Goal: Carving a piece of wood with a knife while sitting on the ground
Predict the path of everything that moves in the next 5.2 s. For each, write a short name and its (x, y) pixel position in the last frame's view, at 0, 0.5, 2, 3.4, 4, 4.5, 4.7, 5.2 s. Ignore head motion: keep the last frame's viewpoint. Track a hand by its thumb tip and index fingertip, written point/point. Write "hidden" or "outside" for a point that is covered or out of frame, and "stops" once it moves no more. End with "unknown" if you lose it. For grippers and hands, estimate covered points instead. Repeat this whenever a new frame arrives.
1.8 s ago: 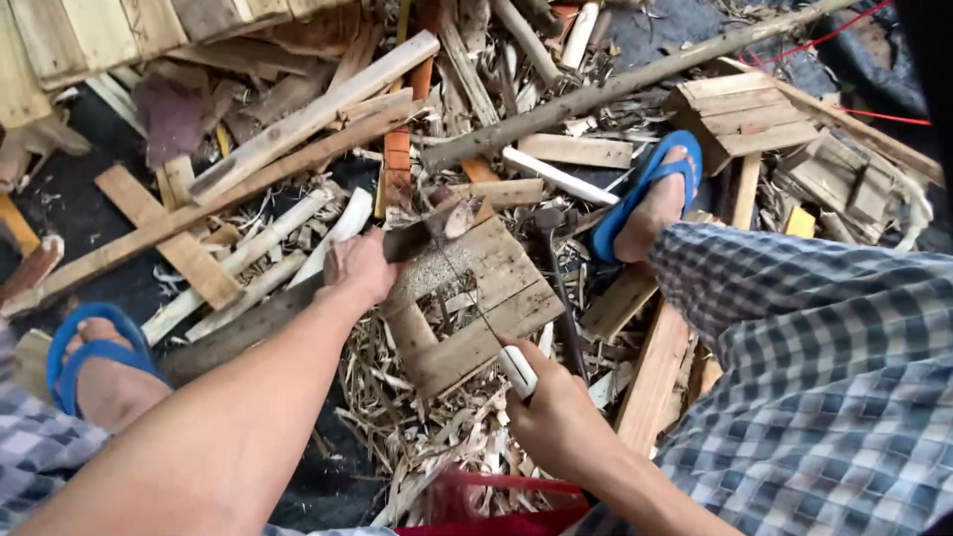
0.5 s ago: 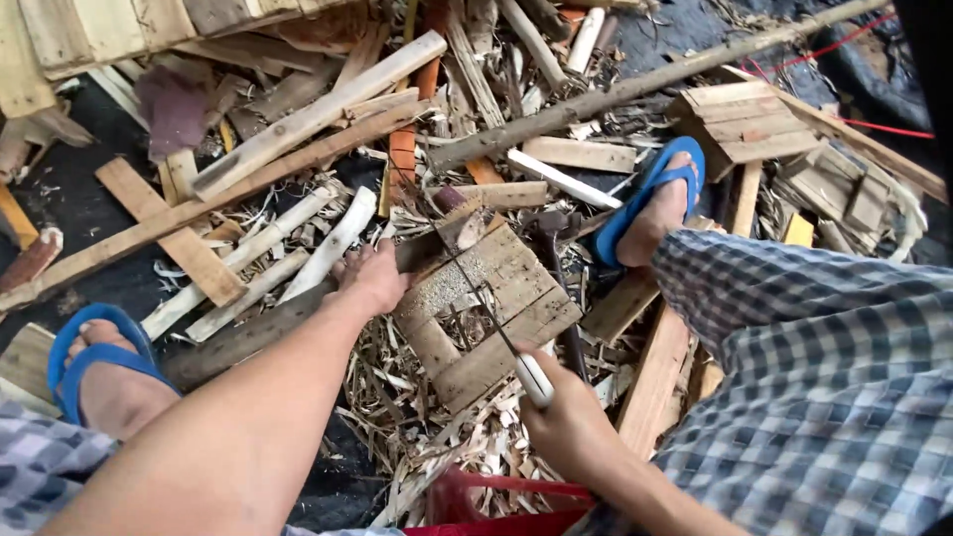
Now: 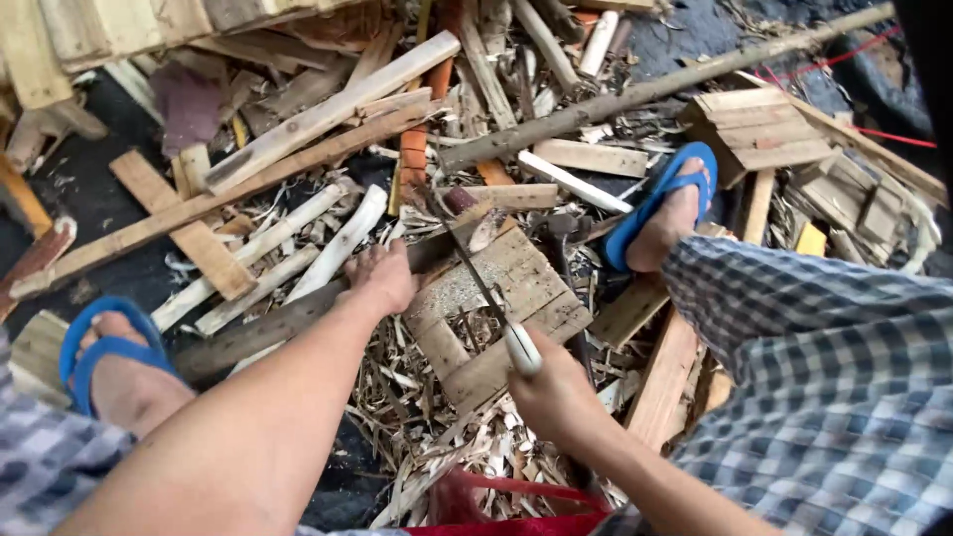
hand saw with white handle: (491, 301) (493, 304) (473, 274) (511, 337) (503, 327) (502, 319) (461, 263) (475, 274)
left hand: (395, 288)/(396, 259) (407, 283)/(389, 255) (414, 280)/(391, 256) (415, 280)/(389, 254) (412, 282)/(391, 252) (407, 288)/(388, 251) (403, 287)/(392, 260) (418, 284)/(396, 254)
right hand: (518, 366)/(510, 330) (522, 376)/(500, 338) (491, 344)/(484, 306) (530, 405)/(513, 337) (532, 398)/(509, 331) (531, 387)/(506, 325) (491, 329)/(474, 284) (504, 347)/(494, 302)

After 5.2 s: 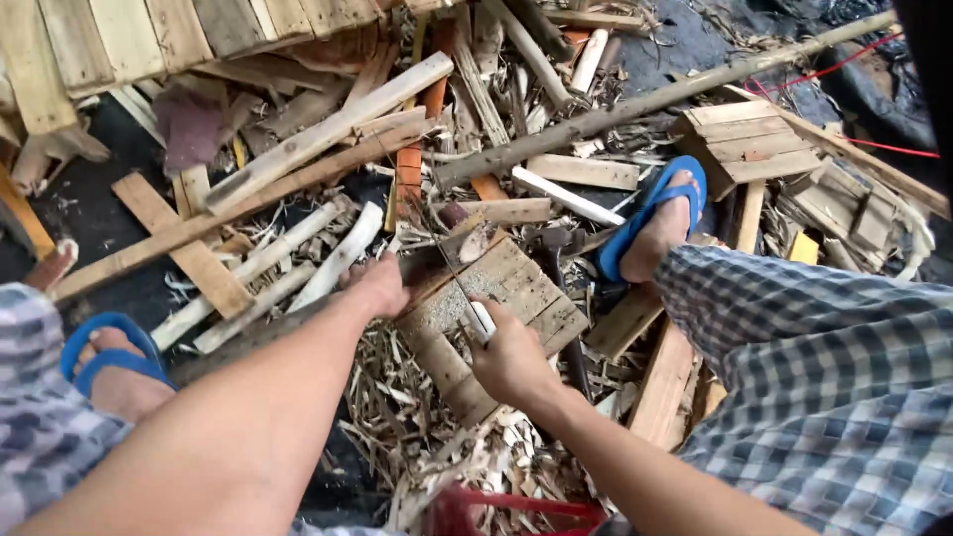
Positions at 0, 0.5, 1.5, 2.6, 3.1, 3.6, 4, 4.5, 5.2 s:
hand saw with white handle: (460, 286) (459, 288) (479, 322) (478, 334) (462, 298) (467, 301) (501, 354) (489, 328) (464, 289)
thick dark log: (319, 311) (324, 319) (314, 315) (307, 316) (312, 341) (313, 341) (306, 330) (299, 324) (315, 334)
left hand: (410, 299)/(388, 270) (406, 302)/(396, 285) (402, 294)/(383, 270) (394, 288)/(377, 270) (402, 301)/(385, 276) (402, 301)/(389, 280) (405, 300)/(384, 286) (392, 298)/(383, 278) (407, 298)/(385, 275)
right hand: (490, 355)/(480, 312) (491, 357)/(476, 311) (517, 398)/(493, 337) (516, 410)/(494, 349) (477, 364)/(472, 327) (488, 368)/(477, 331) (532, 424)/(507, 361) (518, 399)/(500, 341) (480, 351)/(473, 311)

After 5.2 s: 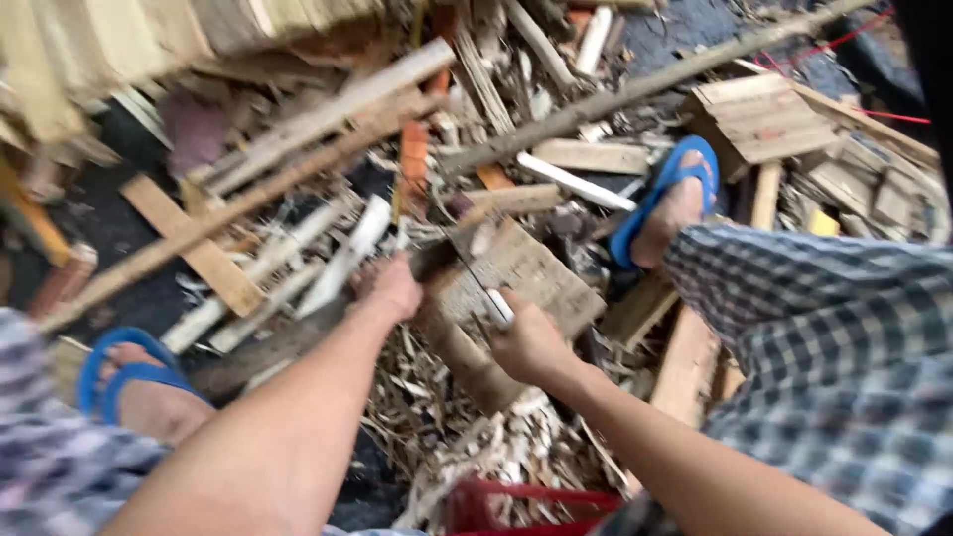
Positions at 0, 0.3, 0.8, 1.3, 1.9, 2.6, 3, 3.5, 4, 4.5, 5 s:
hand saw with white handle: (475, 277) (494, 298) (482, 280) (467, 260) (461, 267) (475, 298) (511, 341) (513, 308) (479, 268) (499, 319) (490, 313)
thick dark log: (326, 320) (317, 297) (327, 310) (329, 317) (323, 325) (318, 325) (319, 295) (331, 292) (333, 318) (320, 310) (311, 309)
left hand: (417, 286)/(396, 263) (417, 280)/(397, 254) (415, 287)/(394, 263) (425, 285)/(404, 286) (410, 295)/(397, 283) (400, 304)/(400, 289) (407, 284)/(402, 277) (420, 285)/(407, 278) (425, 288)/(410, 276) (406, 292)/(400, 284) (404, 295)/(402, 290)
right hand: (490, 339)/(484, 299) (511, 361)/(497, 319) (504, 353)/(493, 321) (500, 329)/(494, 279) (490, 334)/(482, 297) (505, 362)/(482, 306) (541, 409)/(516, 345) (542, 387)/(513, 328) (503, 342)/(496, 303) (528, 397)/(512, 336) (517, 377)/(500, 319)

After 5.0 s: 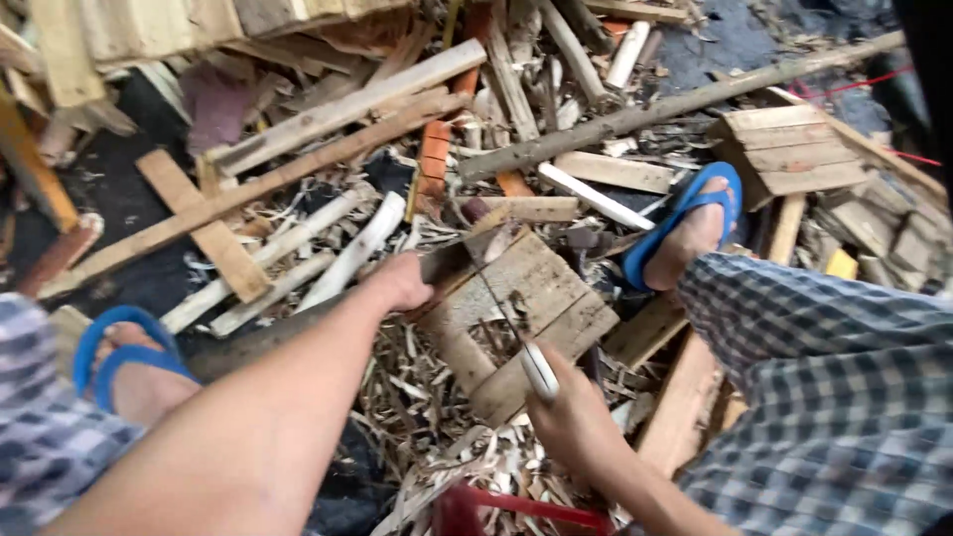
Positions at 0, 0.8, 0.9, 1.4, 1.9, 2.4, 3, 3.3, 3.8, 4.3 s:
hand saw with white handle: (511, 325) (503, 305) (486, 264) (496, 212) (579, 294) (545, 329) (533, 312) (532, 304) (538, 328) (549, 355)
thick dark log: (328, 308) (340, 312) (344, 312) (345, 315) (349, 315) (335, 331) (340, 303) (344, 291) (339, 281) (339, 285)
left hand: (420, 299)/(419, 293) (435, 298)/(427, 286) (435, 296)/(426, 288) (457, 294)/(417, 263) (407, 316)/(407, 256) (407, 339)/(403, 279) (415, 325)/(397, 261) (411, 297)/(394, 268) (393, 286)/(383, 259) (407, 279)/(394, 252)
right hand: (536, 392)/(520, 331) (517, 373)/(506, 326) (491, 334)/(490, 297) (521, 301)/(520, 250) (587, 387)/(583, 331) (566, 419)/(557, 359) (548, 391)/(542, 363) (535, 373)/(532, 351) (556, 407)/(544, 372) (572, 441)/(557, 370)

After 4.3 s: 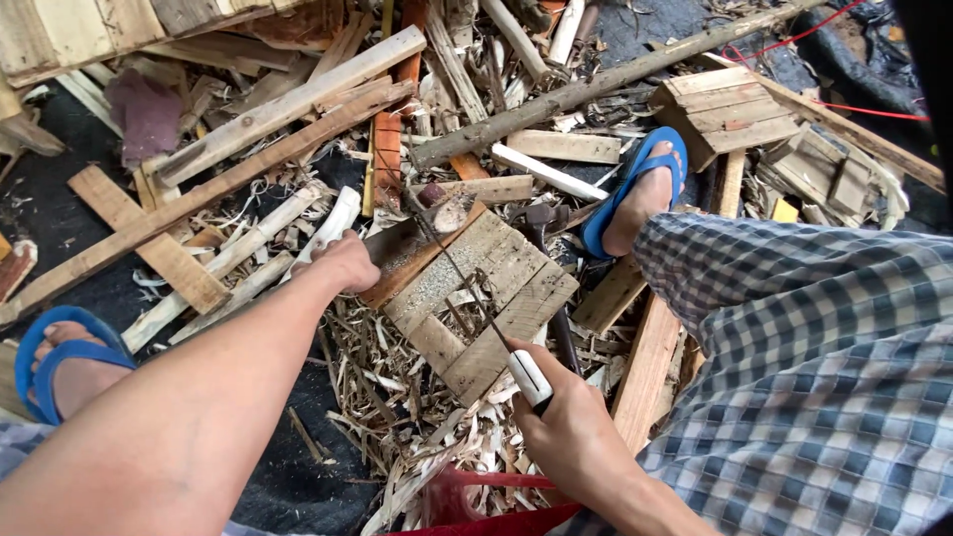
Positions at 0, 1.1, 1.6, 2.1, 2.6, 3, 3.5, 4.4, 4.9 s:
hand saw with white handle: (496, 328) (481, 306) (485, 305) (476, 308) (491, 329) (439, 261) (469, 327) (444, 282) (457, 187)
thick dark log: (289, 283) (300, 281) (294, 286) (284, 278) (292, 286) (299, 306) (286, 310) (290, 319) (302, 298)
left hand: (359, 271)/(346, 245) (375, 271)/(359, 244) (368, 276)/(356, 257) (361, 275)/(355, 253) (366, 273)/(357, 256) (374, 280)/(362, 261) (354, 288)/(349, 267) (353, 281)/(339, 255) (386, 275)/(360, 249)
right hand: (522, 409)/(505, 342) (493, 370)/(480, 335) (516, 385)/(496, 325) (501, 375)/(482, 334) (523, 397)/(496, 351) (468, 330)/(466, 294) (495, 393)/(474, 335) (474, 347)/(460, 328) (478, 287)/(462, 228)

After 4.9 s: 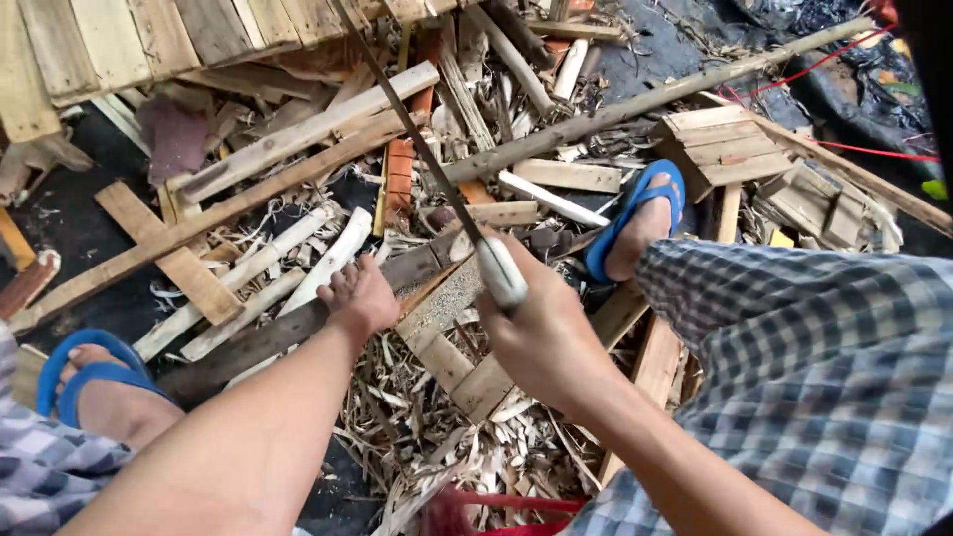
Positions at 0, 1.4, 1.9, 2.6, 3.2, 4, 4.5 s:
hand saw with white handle: (463, 216) (514, 331) (521, 337) (507, 331) (513, 327) (495, 338) (455, 300)
thick dark log: (307, 320) (295, 341) (307, 340) (326, 326) (336, 312) (328, 331) (317, 348)
left hand: (389, 298)/(364, 272) (333, 353)/(333, 300) (314, 360)/(312, 329) (354, 335)/(354, 282) (371, 332)/(376, 266) (359, 286)/(362, 303) (368, 319)/(373, 297)
right hand: (483, 310)/(468, 254) (547, 423)/(528, 363) (544, 417)/(533, 382) (537, 402)/(519, 357) (546, 396)/(524, 351) (522, 407)/(513, 391) (477, 372)/(468, 347)

